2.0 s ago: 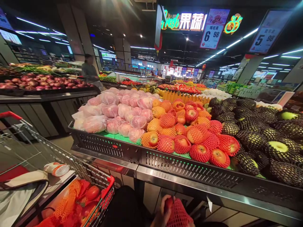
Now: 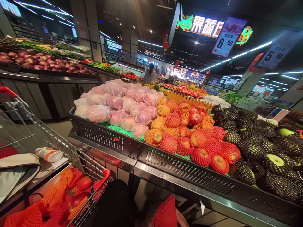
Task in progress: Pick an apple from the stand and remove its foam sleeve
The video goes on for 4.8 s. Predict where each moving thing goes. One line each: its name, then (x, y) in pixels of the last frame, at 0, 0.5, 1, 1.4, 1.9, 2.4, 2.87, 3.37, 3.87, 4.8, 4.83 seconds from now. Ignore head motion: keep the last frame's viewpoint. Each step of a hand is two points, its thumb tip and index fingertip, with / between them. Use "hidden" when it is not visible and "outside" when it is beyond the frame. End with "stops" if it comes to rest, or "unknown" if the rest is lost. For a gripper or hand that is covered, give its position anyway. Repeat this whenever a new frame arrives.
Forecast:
yellow-red apple in red foam sleeve: hidden (168, 206) (170, 210) (169, 214) (163, 226) (172, 201) (189, 180) (190, 187) (176, 116) (184, 107) (185, 107)

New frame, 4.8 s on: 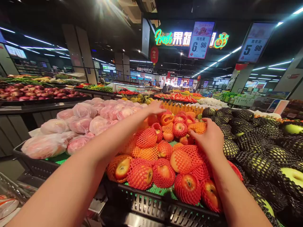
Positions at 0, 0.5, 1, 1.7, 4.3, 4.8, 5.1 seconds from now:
yellow-red apple in red foam sleeve: (159, 120) (166, 116) stops
right hand: (192, 129)/(201, 120) (193, 126)/(205, 116) (193, 126)/(205, 115) (191, 128)/(203, 116) (183, 132)/(185, 129) (185, 129)/(187, 127) (186, 128)/(188, 126)

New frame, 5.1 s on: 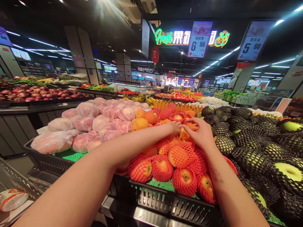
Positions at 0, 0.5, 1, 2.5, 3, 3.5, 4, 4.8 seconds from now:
red apple in orange foam sleeve: (191, 127) (180, 124) (182, 118) (180, 119) (181, 123) (186, 123) (187, 119) (194, 117)
right hand: (184, 125)/(185, 123) (192, 118)/(191, 118) (181, 123)/(185, 112) (186, 120)/(190, 123) (181, 124)/(185, 126) (196, 112)/(190, 115) (199, 113)/(185, 114) (200, 116)/(197, 114)

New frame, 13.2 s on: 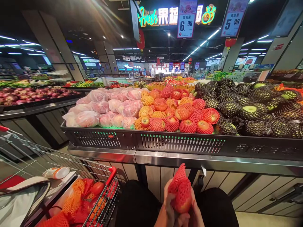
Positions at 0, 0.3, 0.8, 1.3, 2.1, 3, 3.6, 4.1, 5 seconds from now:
red-yellow apple: (182, 199) (181, 193) (172, 194) (181, 194) (181, 193) (172, 192) (169, 195) (170, 199) (177, 206)
red foam net sleeve: (180, 188) (181, 189) (172, 193) (181, 191) (177, 192) (172, 191) (169, 192) (172, 198) (180, 206)
left hand: (190, 215)/(175, 195) (179, 202)/(177, 197) (174, 203)/(167, 201) (172, 204)/(176, 199) (165, 184)/(166, 188) (161, 184)/(179, 184) (163, 185)/(173, 182) (163, 186)/(173, 187) (164, 193)/(174, 192)
right hand: (195, 198)/(185, 186) (194, 191)/(191, 184) (182, 192)/(179, 190) (187, 190)/(175, 188) (189, 189)/(183, 182) (184, 188)/(183, 189) (186, 189)/(183, 187) (183, 190)/(181, 189) (182, 198)/(183, 200)

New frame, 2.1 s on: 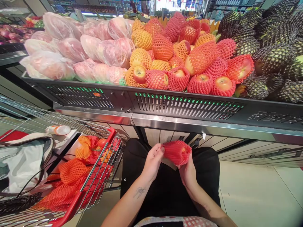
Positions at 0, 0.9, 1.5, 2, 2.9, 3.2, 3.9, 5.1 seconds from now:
red-yellow apple: (180, 154) (171, 152) (168, 154) (169, 157) (176, 164) (174, 163) (167, 151) (176, 155)
red foam net sleeve: (177, 153) (172, 151) (169, 152) (171, 156) (179, 164) (174, 163) (166, 152) (174, 155)
left hand: (165, 147)/(166, 149) (161, 145)/(178, 146) (163, 146)/(173, 144) (162, 146)/(172, 147) (163, 153)/(173, 152) (162, 155)/(171, 155) (157, 146)/(170, 145) (170, 154)/(171, 145)
right hand: (189, 151)/(182, 144) (184, 150)/(182, 150) (187, 152)/(183, 150) (183, 152)/(181, 151) (182, 160)/(183, 161) (176, 148)/(176, 151) (174, 157)/(175, 147) (178, 164)/(177, 147)

